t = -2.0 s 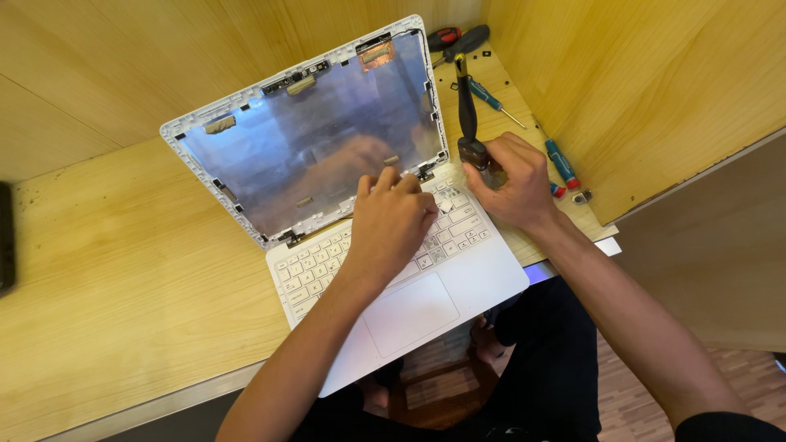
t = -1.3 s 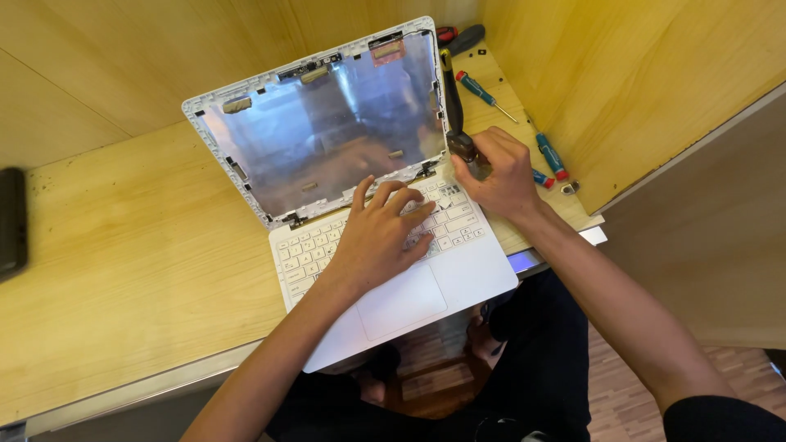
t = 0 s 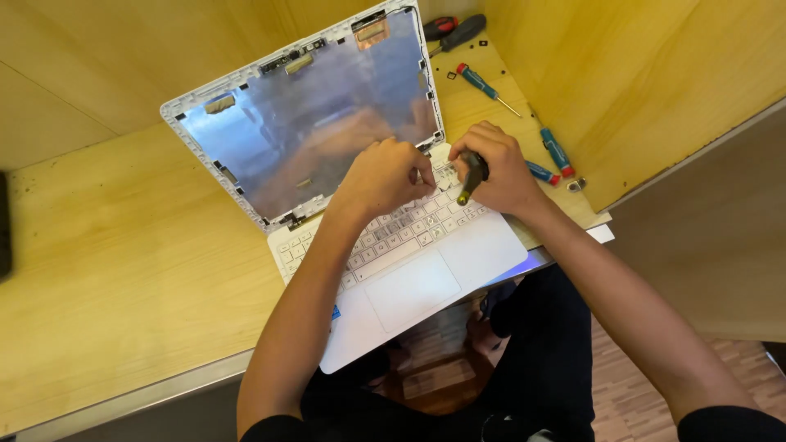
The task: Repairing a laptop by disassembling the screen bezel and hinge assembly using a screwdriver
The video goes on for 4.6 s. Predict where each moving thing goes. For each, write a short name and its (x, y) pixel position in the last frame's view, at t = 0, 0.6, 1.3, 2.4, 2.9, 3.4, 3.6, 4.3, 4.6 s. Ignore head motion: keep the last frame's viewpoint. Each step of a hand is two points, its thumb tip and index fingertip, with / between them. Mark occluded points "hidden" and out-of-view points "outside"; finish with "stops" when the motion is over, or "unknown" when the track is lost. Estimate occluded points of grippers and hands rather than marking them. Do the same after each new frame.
black brush with yellow-tipped handle: (474, 173) (477, 184) (476, 197) (474, 166) (433, 147) (415, 162) (421, 150) (455, 156) (469, 165)
left hand: (430, 193)/(433, 188) (419, 192)/(423, 196) (417, 208)/(423, 199) (414, 218)/(421, 199) (398, 220)/(401, 212) (395, 219)/(396, 211) (401, 219)/(395, 214) (395, 219)/(405, 205) (398, 223)/(404, 211)
right hand: (455, 164)/(452, 161) (442, 185)/(444, 179) (445, 185)/(443, 182) (461, 187)/(445, 183) (441, 186)/(439, 176) (441, 189)/(441, 181) (442, 189)/(443, 182) (449, 184)/(446, 177) (449, 183)/(446, 175)

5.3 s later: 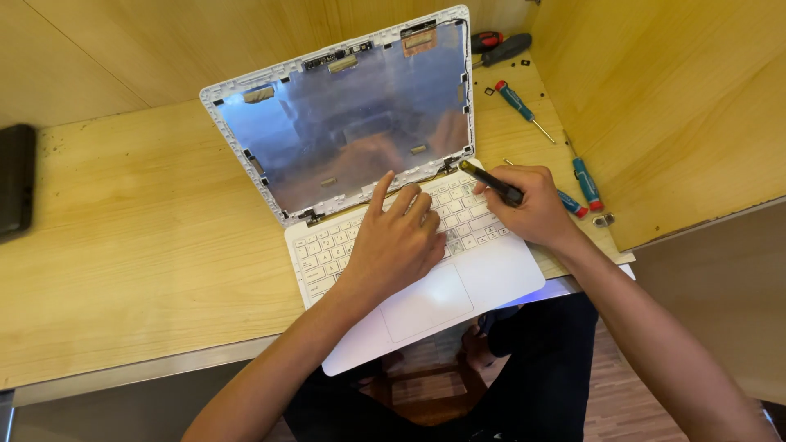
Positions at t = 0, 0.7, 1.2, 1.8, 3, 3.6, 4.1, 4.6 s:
black brush with yellow-tipped handle: (502, 189) (485, 232) (513, 200) (504, 202) (488, 179) (500, 184) (500, 176) (523, 162)
left hand: (438, 235)/(430, 221) (437, 227)/(431, 220) (468, 234)/(470, 209) (465, 225)/(467, 206) (464, 222)/(462, 208) (460, 213)/(466, 204) stops
right hand: (485, 194)/(478, 194) (498, 230)/(475, 208) (508, 198)/(493, 187) (495, 204)/(484, 190) (487, 203)/(484, 195) (488, 205)/(489, 196) (489, 198)/(495, 198) (490, 194)/(491, 188)

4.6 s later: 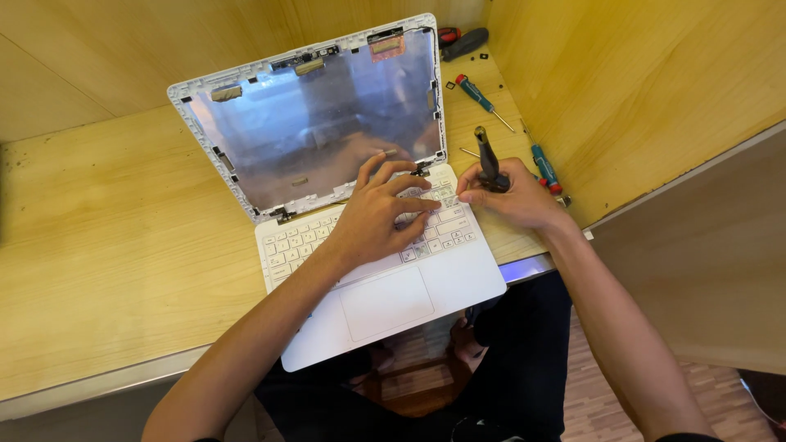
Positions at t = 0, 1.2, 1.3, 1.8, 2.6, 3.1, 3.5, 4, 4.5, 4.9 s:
black brush with yellow-tipped handle: (490, 168) (507, 153) (508, 153) (516, 153) (541, 149) (465, 184) (464, 175) (466, 168) (478, 148) (474, 163)
small white keycap: (458, 196) (463, 177) (464, 178) (470, 172) (446, 179) stops
left hand: (426, 217)/(434, 210) (438, 211)/(443, 206) (440, 207)/(443, 205) (463, 191)/(457, 177) (449, 189)/(442, 183) (447, 182)/(439, 179) stops
right hand: (457, 199)/(459, 193) (468, 176)/(471, 169) (468, 178)/(471, 172) (470, 176)/(473, 169) (510, 149)/(494, 147) (458, 213)/(474, 215) (452, 192)/(466, 196) (454, 197)/(463, 191) (456, 179)/(458, 173) (456, 197)/(461, 187)

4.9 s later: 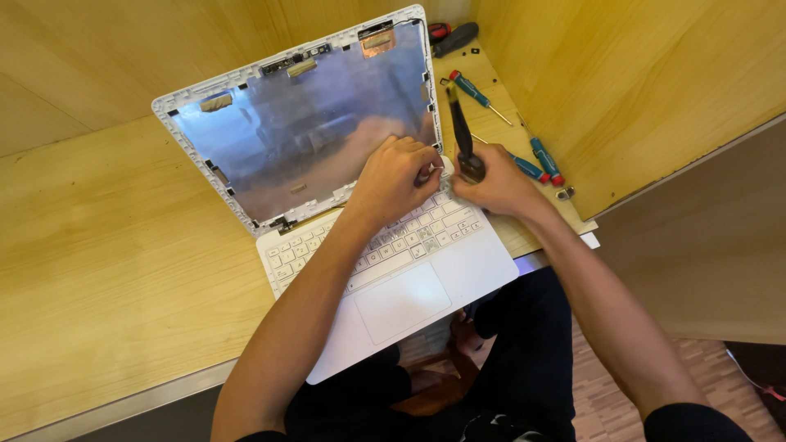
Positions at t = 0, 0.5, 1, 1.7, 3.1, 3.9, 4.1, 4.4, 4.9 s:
black brush with yellow-tipped handle: (467, 151) (478, 140) (502, 126) (499, 127) (474, 144) (454, 147) (450, 143) (441, 150) (450, 144)
small white keycap: (437, 168) (437, 170) (446, 186) hidden hidden hidden hidden hidden hidden
left hand: (441, 176)/(432, 173) (439, 179)/(434, 174) (446, 194)/(445, 186) (450, 201)/(448, 199) (429, 192)/(442, 174) (426, 197)/(439, 192) (431, 194)/(445, 190) (444, 204)/(465, 204) (416, 217)/(438, 191)
right hand: (452, 187)/(456, 176) (457, 173)/(461, 165) (469, 154)/(475, 151) (466, 152)/(474, 147) (460, 189)/(476, 177) (458, 192)/(469, 175) (457, 191)/(470, 175) (462, 188)/(465, 174) (452, 194)/(467, 178)

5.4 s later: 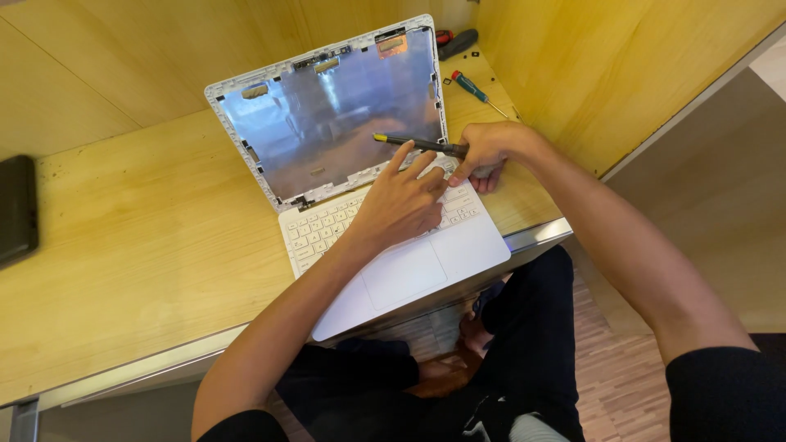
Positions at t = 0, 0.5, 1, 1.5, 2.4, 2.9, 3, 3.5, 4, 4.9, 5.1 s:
black brush with yellow-tipped handle: (446, 149) (452, 148) (493, 141) (455, 167) (511, 114) (494, 135) (488, 140) (477, 146) (468, 138) (457, 152) (449, 149)
small white keycap: hidden hidden hidden hidden (473, 156) (464, 173) hidden hidden hidden hidden hidden
left hand: (439, 205)/(440, 186) (438, 204)/(440, 194) (437, 200)/(442, 187) (439, 201)/(438, 191) (443, 199)/(444, 183) (442, 193)/(436, 185) (442, 192)/(438, 184) (451, 216)/(439, 195) (447, 210)/(440, 192) (443, 202)/(442, 189) (450, 201)/(443, 190)
right hand: (452, 189)/(464, 175) (456, 185)/(466, 176) (466, 171)/(463, 159) (463, 185)/(470, 174) (474, 161)/(474, 148) (466, 177)/(469, 164) (461, 176)/(458, 156) (456, 178)/(459, 169) (457, 179)/(457, 175) (458, 181)/(458, 181) (454, 180)/(456, 182)

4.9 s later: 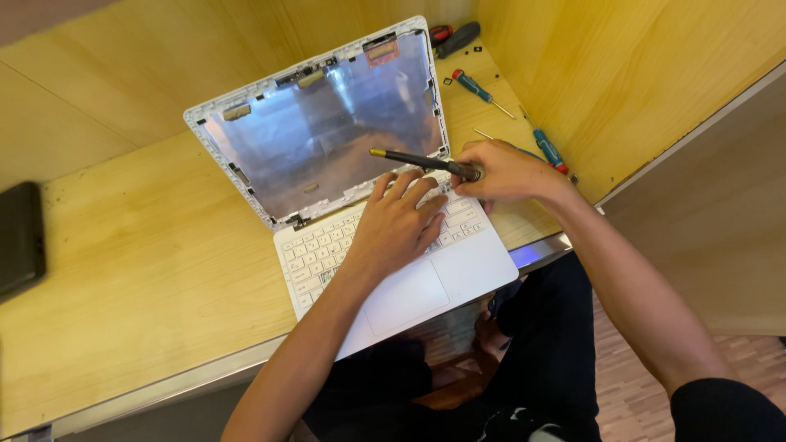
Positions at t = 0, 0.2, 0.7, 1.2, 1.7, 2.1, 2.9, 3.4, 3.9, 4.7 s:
black brush with yellow-tipped handle: (452, 167) (444, 163) (447, 161) (434, 165) (494, 156) (485, 133) (451, 169) stops
teal screwdriver with red cap: (484, 95) (484, 95) (484, 95) (484, 95) (484, 95) (484, 95) (459, 75) (470, 179) (466, 200) (507, 134)
right hand: (458, 191)/(459, 191) (454, 190)/(456, 191) (457, 193)/(458, 189) (456, 195)/(453, 193) (475, 183)/(471, 174) (476, 154)/(473, 142) (473, 84)/(465, 61) (474, 184)/(458, 174) (477, 207)/(453, 194) (497, 140)/(490, 120)

